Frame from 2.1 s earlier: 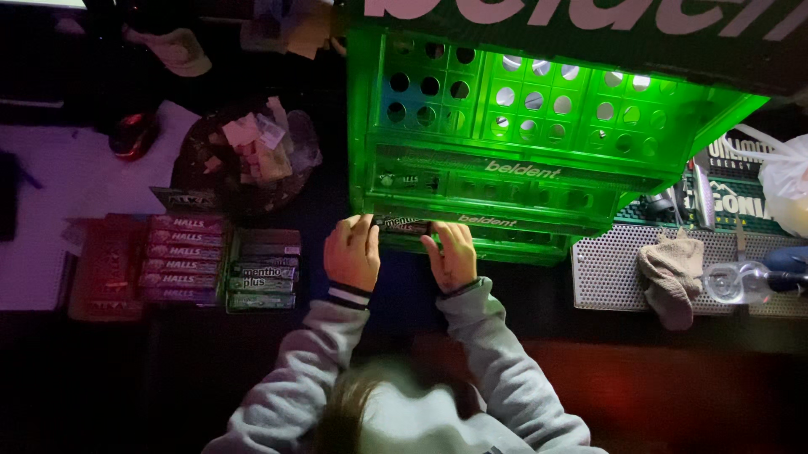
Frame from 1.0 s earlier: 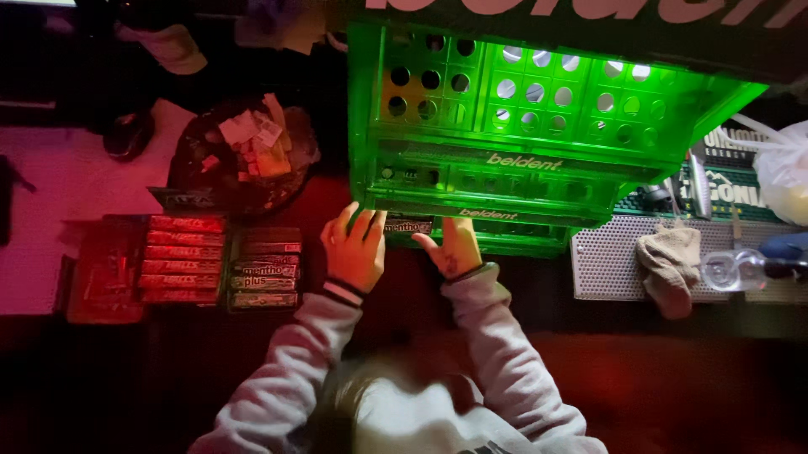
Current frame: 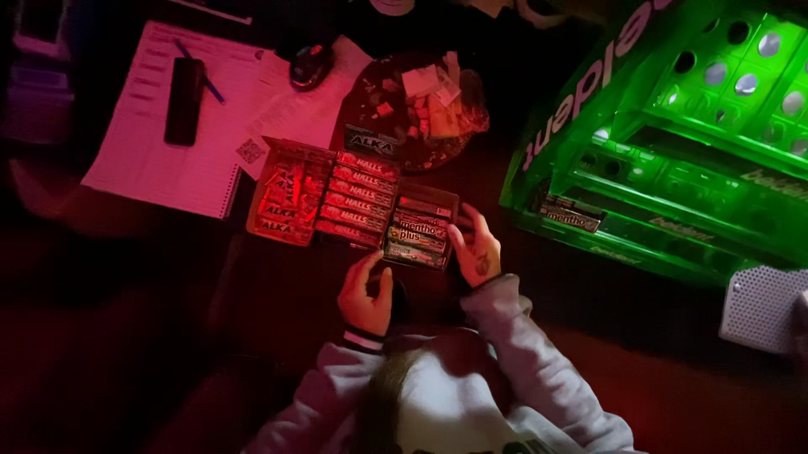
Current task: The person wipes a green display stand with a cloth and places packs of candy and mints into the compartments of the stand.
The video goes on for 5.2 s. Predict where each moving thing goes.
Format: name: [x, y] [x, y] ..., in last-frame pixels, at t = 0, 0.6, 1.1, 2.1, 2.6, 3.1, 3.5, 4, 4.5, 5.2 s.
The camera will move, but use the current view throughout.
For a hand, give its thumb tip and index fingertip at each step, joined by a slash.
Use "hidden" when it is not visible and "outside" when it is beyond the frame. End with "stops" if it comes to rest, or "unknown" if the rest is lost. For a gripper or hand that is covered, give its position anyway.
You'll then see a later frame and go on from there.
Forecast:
box of Menthoplus packs: [420, 227] [472, 270] [472, 270] [477, 269] stops
single black Menthoplus pack: [422, 228] [473, 269] [471, 278] [480, 242] [483, 243] [484, 238] [482, 237] [486, 236] [490, 237] [492, 240]
left hand: [386, 267]/[380, 253] [459, 324]/[449, 246] [455, 308]/[454, 256] [459, 260]/[461, 236] [486, 277]/[471, 250] [489, 282]/[476, 252] [488, 285]/[475, 255] [493, 283]/[476, 234] [460, 290]/[458, 263] [456, 311]/[465, 256]
right hand: [452, 227]/[463, 206] [501, 281]/[502, 258] [490, 284]/[494, 271] [501, 240]/[507, 239] [487, 244]/[502, 240] [487, 245]/[498, 235] [488, 241]/[493, 243] [498, 252]/[492, 242] [481, 308]/[494, 287] [484, 292]/[488, 288]

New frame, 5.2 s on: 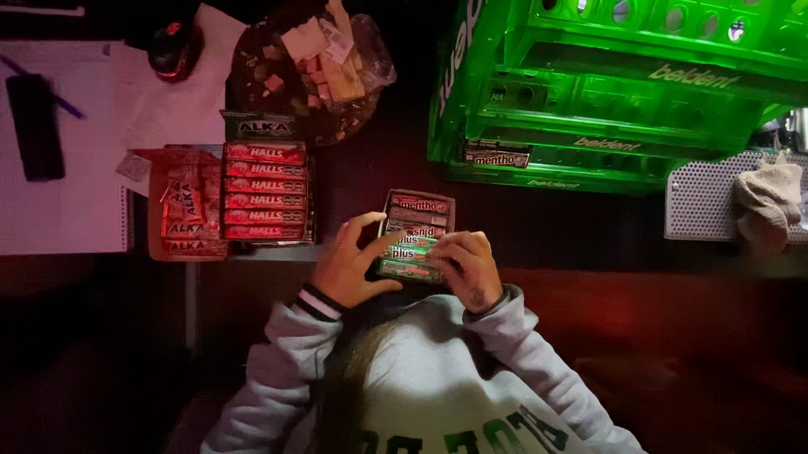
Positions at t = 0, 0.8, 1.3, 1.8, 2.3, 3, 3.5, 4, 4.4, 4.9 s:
box of Menthoplus packs: [415, 236] [418, 237] [488, 235] [590, 181] [583, 168] [589, 160] stops
single black Menthoplus pack: [420, 204] [418, 203] [492, 202] hidden hidden hidden hidden hidden hidden hidden
stack of red Halls packs: [265, 190] [265, 190] [265, 190] [265, 190] [265, 190] [265, 190] [265, 190] [273, 194] [427, 214] [588, 241]
left hand: [404, 285]/[398, 228] [412, 293]/[384, 233] [462, 279]/[469, 247] [554, 201]/[571, 171] [543, 179]/[556, 151] [526, 230]/[531, 202] [266, 255]/[223, 226] [263, 243]/[223, 204] [408, 263]/[399, 229] [552, 277]/[563, 235]
right hand: [428, 259]/[431, 253] [429, 274]/[447, 231] [492, 282]/[498, 258] [594, 209]/[606, 187] [597, 177]/[598, 163] [577, 239]/[557, 246] [309, 252]/[314, 194] [311, 239]/[315, 191] [447, 268]/[460, 227] [588, 280]/[605, 267]

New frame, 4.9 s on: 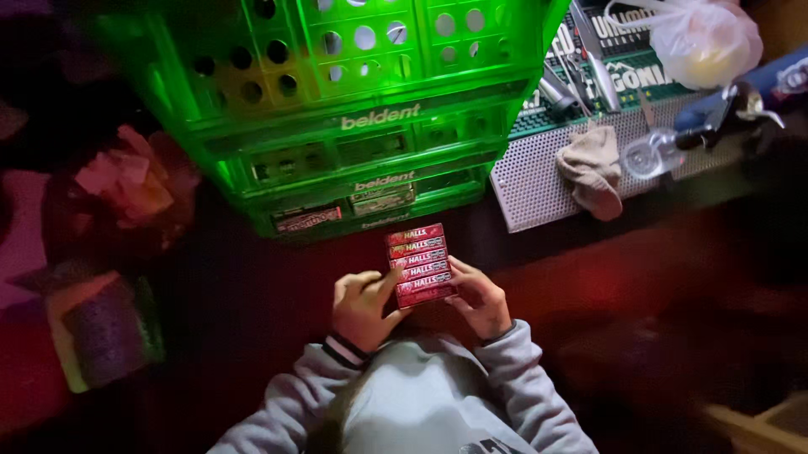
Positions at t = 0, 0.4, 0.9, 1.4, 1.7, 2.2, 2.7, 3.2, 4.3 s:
stack of red Halls packs: [420, 265] [427, 266] [446, 230] [457, 221] [455, 196] [451, 183] [449, 176] stops
red Alka candy box: [2, 368] [2, 368] [2, 368] [2, 368] [2, 368] [2, 368] [2, 368] [2, 368] outside
left hand: [410, 307]/[397, 267] [415, 308]/[394, 252] [428, 270]/[422, 219] [436, 259]/[434, 208] [437, 225]/[427, 180] [425, 197]/[424, 180] [439, 243]/[428, 195] [288, 312]/[285, 304] outside
right hand: [440, 299]/[448, 282] [446, 298]/[463, 242] [458, 277]/[471, 221] [470, 255]/[489, 208] [465, 215]/[485, 188] [462, 187]/[472, 172] [447, 218]/[473, 176] [328, 302]/[322, 307] [77, 376]/[70, 358]

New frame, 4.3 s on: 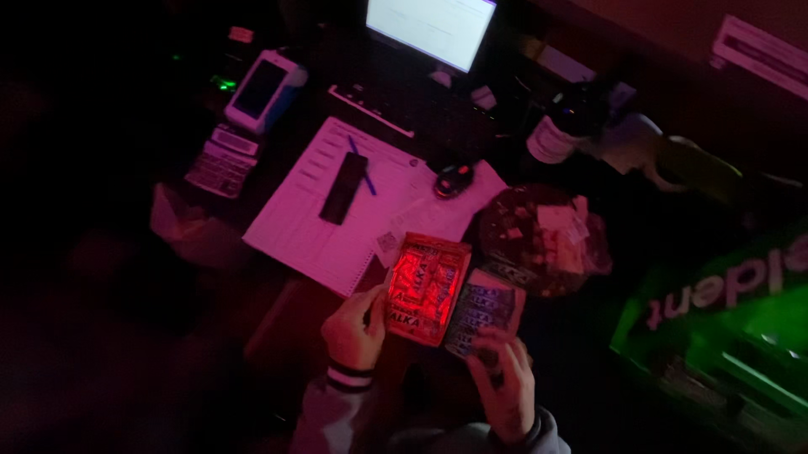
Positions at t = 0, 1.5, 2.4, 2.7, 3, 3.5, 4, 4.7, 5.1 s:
red Alka candy box: [424, 290] outside [630, 450] [625, 448] [615, 448] [617, 446] [618, 453] stops
left hand: [384, 298]/[386, 288] [606, 425]/[608, 378] outside/[595, 431] [602, 439]/[600, 399] [568, 431]/[584, 406] [578, 432]/[578, 417] [584, 425]/[584, 407] outside/[591, 429] [583, 438]/[586, 430]
right hand: [474, 356]/[478, 340] outside outside/[616, 453] outside/[640, 437] outside/[639, 431] outside/[615, 441] [627, 452]/[635, 431] outside/[623, 434] [613, 449]/[622, 443]

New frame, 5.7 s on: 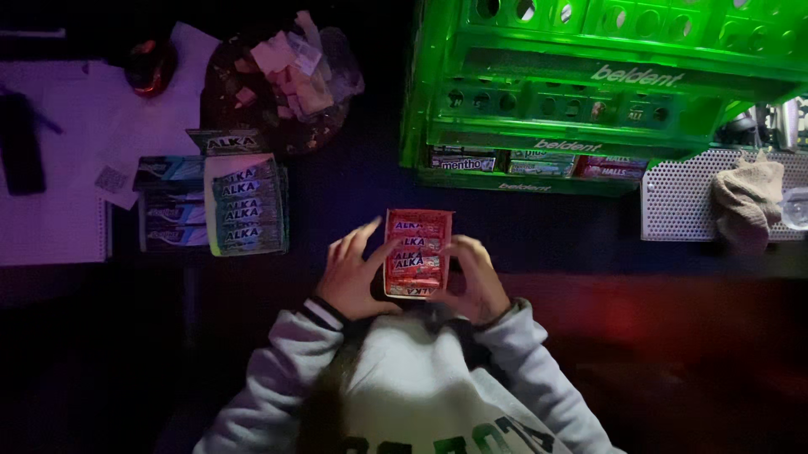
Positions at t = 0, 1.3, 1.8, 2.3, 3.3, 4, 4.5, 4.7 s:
red Alka candy box: [417, 253] [502, 206] [520, 164] [520, 140] [494, 88] stops
left hand: [395, 308]/[399, 240] [492, 283]/[460, 163] [507, 219]/[469, 128] [504, 210]/[472, 114] [475, 112]/[471, 72] [483, 115]/[501, 73] [488, 121]/[506, 71] [486, 129]/[502, 74]
right hand: [426, 293]/[440, 250] [524, 260]/[515, 239] [559, 221]/[549, 181] [548, 202]/[540, 164] [502, 115]/[516, 105] [532, 7]/outside [534, 24]/outside [529, 22]/outside

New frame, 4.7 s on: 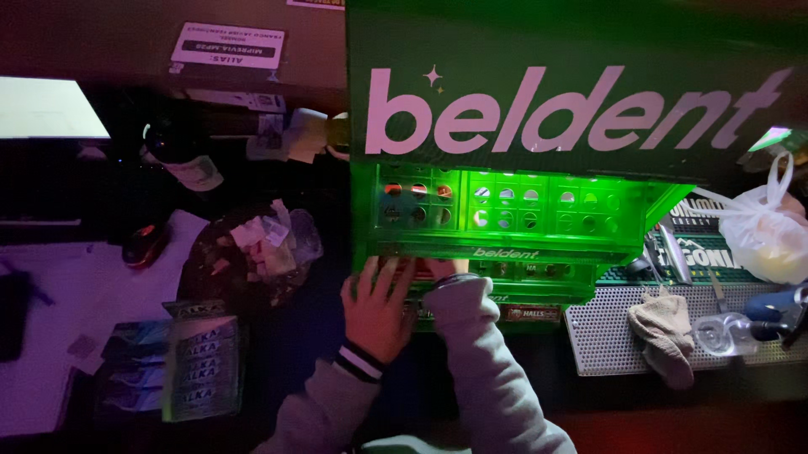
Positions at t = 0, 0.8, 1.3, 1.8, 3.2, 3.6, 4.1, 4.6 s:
left hand: [413, 299]/[415, 263] [410, 314]/[408, 265] [413, 308]/[406, 270] [408, 299]/[407, 271] [408, 302]/[404, 263] [410, 306]/[410, 269] [407, 302]/[412, 265] [402, 309]/[388, 271]
right hand: [436, 222]/[449, 196] [424, 257]/[443, 223] [421, 306]/[442, 266] [422, 295]/[433, 271] [437, 261]/[439, 263] [439, 268]/[436, 264] [410, 297]/[420, 269] [415, 308]/[448, 276]

